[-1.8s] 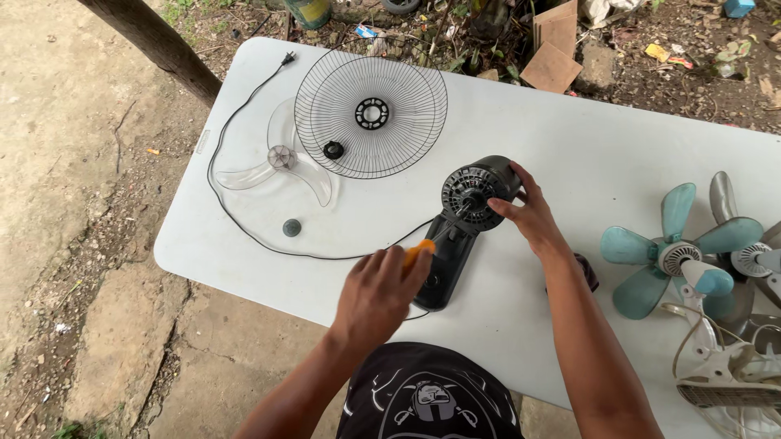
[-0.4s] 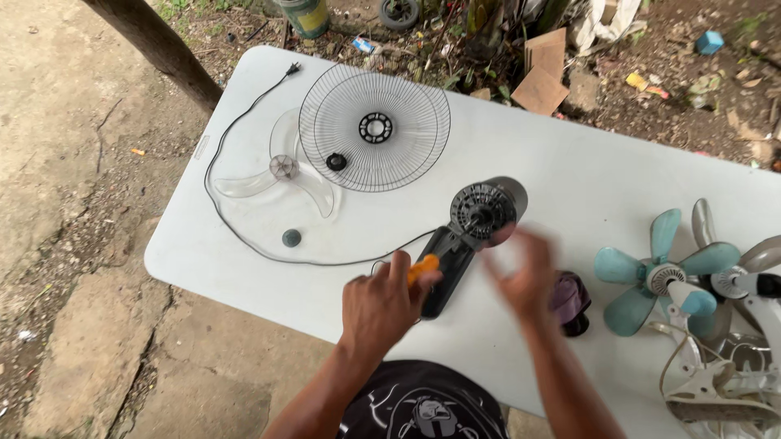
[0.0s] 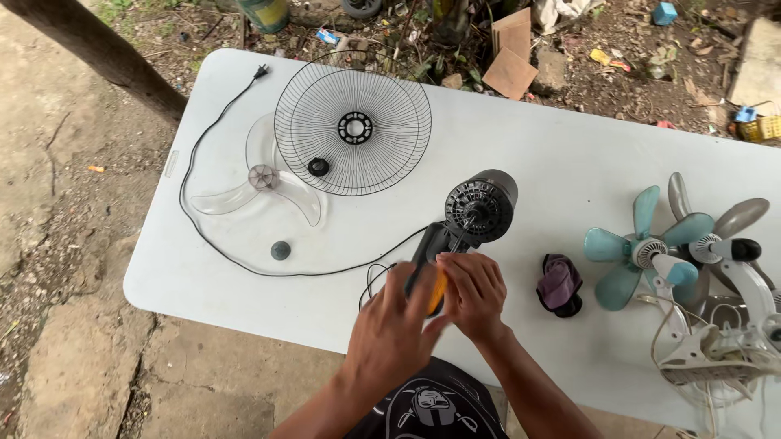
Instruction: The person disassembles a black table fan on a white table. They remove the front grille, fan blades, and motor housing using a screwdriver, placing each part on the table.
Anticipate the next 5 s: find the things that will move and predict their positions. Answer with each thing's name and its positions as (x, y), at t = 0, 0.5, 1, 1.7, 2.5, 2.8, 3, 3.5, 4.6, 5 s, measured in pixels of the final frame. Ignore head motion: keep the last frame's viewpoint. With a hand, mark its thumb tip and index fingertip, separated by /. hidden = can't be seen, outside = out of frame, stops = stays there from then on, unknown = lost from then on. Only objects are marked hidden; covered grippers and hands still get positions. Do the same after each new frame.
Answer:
orange-handled screwdriver: (441, 280) (443, 264) (451, 272) (439, 257) (427, 248) (420, 252) (415, 253) (422, 259) (422, 266) (399, 244)
left hand: (444, 316)/(426, 278) (440, 306)/(434, 290) (444, 315)/(435, 283) (442, 282)/(424, 251) (427, 274)/(410, 234) (419, 278)/(399, 229) (420, 279)/(386, 228) (429, 287)/(389, 236) (420, 279)/(394, 285) (386, 254)/(368, 271)
right hand: (445, 267)/(443, 257) (425, 291)/(443, 273) (425, 292)/(422, 288) (423, 297)/(424, 281) (435, 290)/(441, 252) (433, 292)/(441, 253) (428, 294)/(439, 251) (432, 289)/(437, 245) (424, 294)/(436, 244) (424, 294)/(436, 243)

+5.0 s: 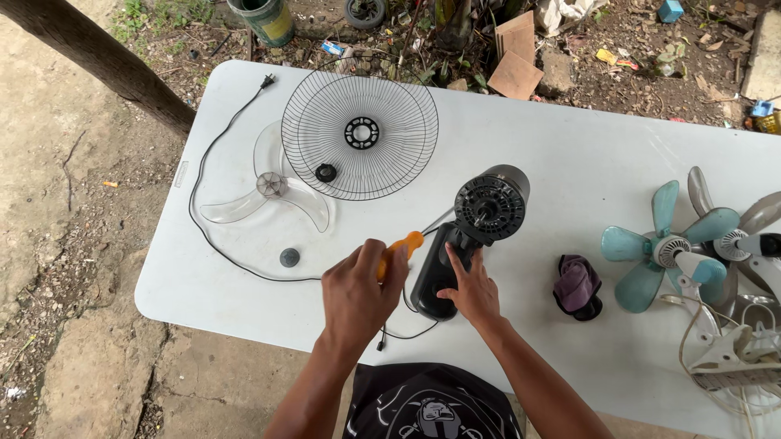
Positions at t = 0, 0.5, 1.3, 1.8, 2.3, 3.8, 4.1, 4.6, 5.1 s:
orange-handled screwdriver: (415, 239) (433, 228) (435, 220) (439, 212) (418, 215) (428, 225) (424, 220) stops
left hand: (403, 249)/(385, 267) (430, 245)/(411, 239) (412, 242)/(424, 227) (423, 225)/(438, 202) (414, 228)/(388, 215) (430, 242)/(410, 226) (422, 240)/(412, 222) (417, 232)/(391, 201) (417, 233)/(391, 198)
right hand: (438, 295)/(448, 243) (438, 294)/(448, 242) (438, 294)/(447, 243) (438, 294)/(448, 245) (439, 294)/(449, 245) (508, 223)/(528, 180) (514, 225)/(538, 185) stops

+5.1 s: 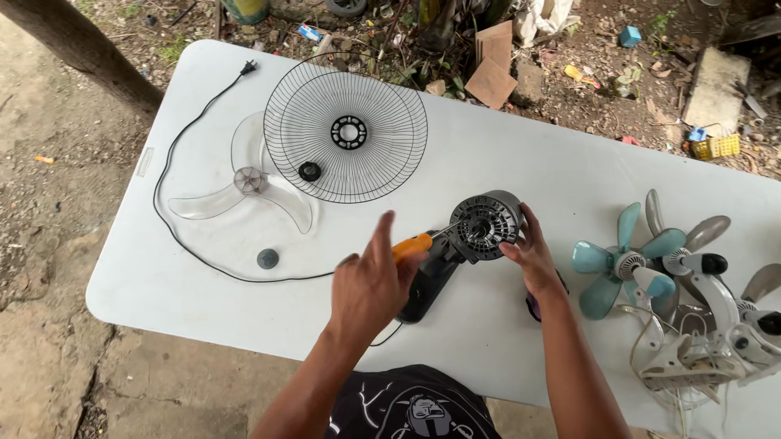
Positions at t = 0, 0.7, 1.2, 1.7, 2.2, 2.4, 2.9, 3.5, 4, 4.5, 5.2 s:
orange-handled screwdriver: (423, 241) (427, 237) (430, 238) (427, 246) (453, 244) (452, 245) (452, 242) (462, 240) (463, 242) (470, 239) (458, 243)
left hand: (415, 255)/(390, 217) (422, 255)/(383, 211) (426, 250)/(393, 211) (404, 237)/(399, 247) (436, 240)/(429, 246) (434, 244)/(427, 250) (439, 239)/(427, 247) (437, 268)/(451, 256) (449, 247)/(436, 240) (468, 261)/(438, 254) (462, 267)/(423, 221)

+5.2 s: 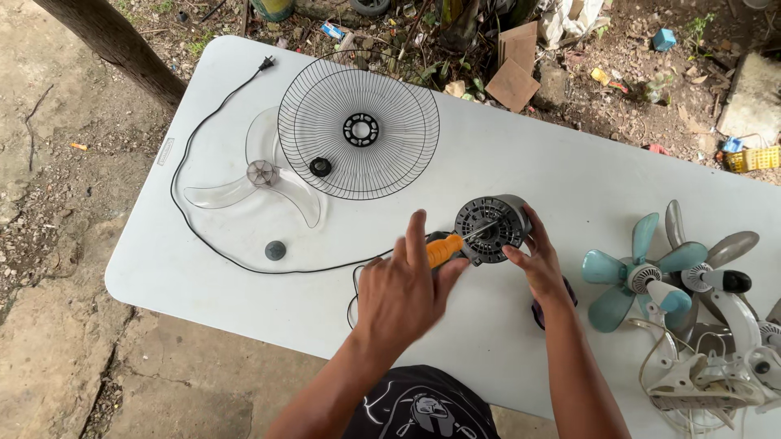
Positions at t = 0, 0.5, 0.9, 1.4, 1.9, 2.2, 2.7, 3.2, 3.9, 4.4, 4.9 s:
orange-handled screwdriver: (454, 243) (456, 242) (457, 237) (459, 242) (451, 236) (444, 241) (438, 246) (459, 276) (453, 272) (454, 280) (446, 277)
left hand: (456, 267)/(420, 219) (453, 258)/(437, 219) (457, 250)/(417, 251) (457, 261)/(427, 222) (458, 244)/(424, 199) (451, 254)/(424, 199) (429, 244)/(416, 244) (443, 278)/(436, 277) (440, 286)/(437, 277) (438, 312)/(449, 304) (437, 281)/(426, 283)

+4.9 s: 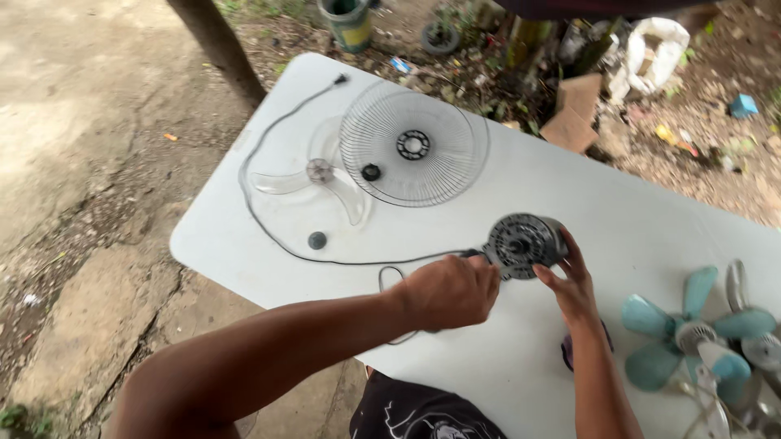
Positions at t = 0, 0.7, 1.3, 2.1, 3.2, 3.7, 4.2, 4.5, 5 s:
orange-handled screwdriver: (481, 271) (470, 267) (491, 271) (491, 263) (495, 270) (494, 276) (488, 271) (491, 267) (465, 265)
left hand: (471, 277)/(460, 277) (464, 278)/(442, 262) (482, 288)/(471, 257) (485, 276)/(460, 237) (489, 291)/(470, 243) (497, 286)/(477, 251) (479, 287)/(445, 288) (489, 279)/(471, 242) (450, 257)/(446, 256)

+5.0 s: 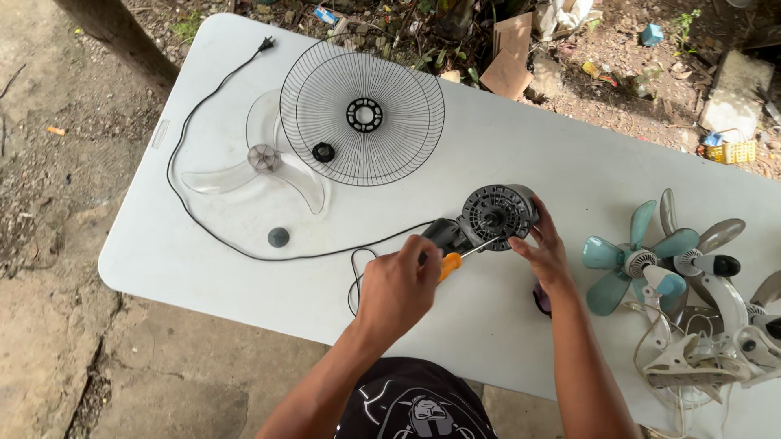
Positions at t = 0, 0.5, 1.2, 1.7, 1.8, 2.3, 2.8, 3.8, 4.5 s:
orange-handled screwdriver: (451, 261) (362, 251) (411, 250) (439, 255) (446, 255) (447, 241) (457, 245) (440, 262) (446, 266)
left hand: (435, 256)/(429, 254) (355, 270)/(355, 263) (400, 270)/(405, 249) (420, 287)/(437, 266) (431, 292)/(442, 271) (429, 269)/(445, 251) (455, 260)/(435, 240) (427, 261)/(424, 264) (438, 276)/(426, 272)

